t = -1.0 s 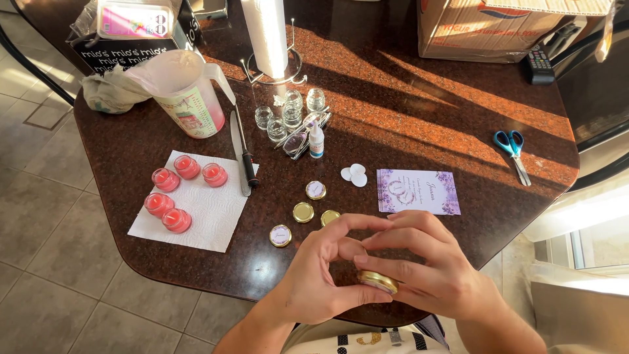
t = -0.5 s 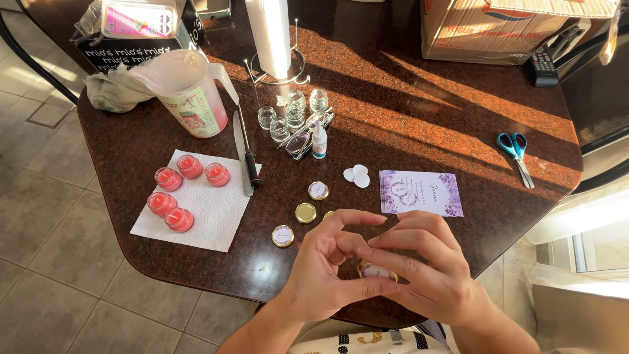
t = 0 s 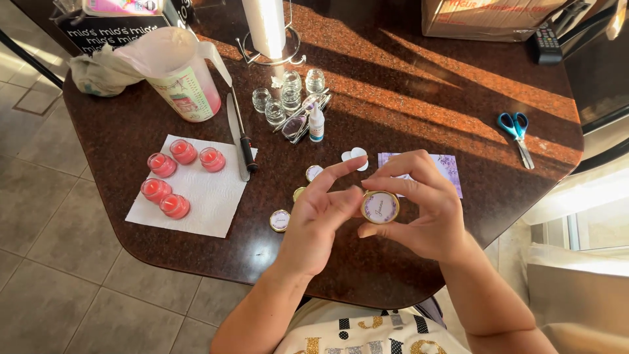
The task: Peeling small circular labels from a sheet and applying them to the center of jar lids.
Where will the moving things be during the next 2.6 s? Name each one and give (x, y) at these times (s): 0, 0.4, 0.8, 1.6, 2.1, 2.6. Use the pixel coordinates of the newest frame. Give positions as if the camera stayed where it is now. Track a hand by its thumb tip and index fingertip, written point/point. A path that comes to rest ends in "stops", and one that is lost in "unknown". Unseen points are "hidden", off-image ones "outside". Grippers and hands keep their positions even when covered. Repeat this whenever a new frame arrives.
gold jar lid with round floral label: (380, 206) (379, 206) (371, 213) (379, 231) (380, 230) (382, 238)
left hand: (358, 195)/(365, 160) (363, 209)/(362, 164) (386, 218)/(367, 177) (391, 233)/(367, 195) (391, 237)/(362, 170) (397, 244)/(378, 183)
right hand: (361, 233)/(365, 184) (364, 236)/(363, 185) (365, 219)/(359, 193) (367, 232)/(377, 208) (375, 242)/(377, 209) (373, 260)/(375, 218)

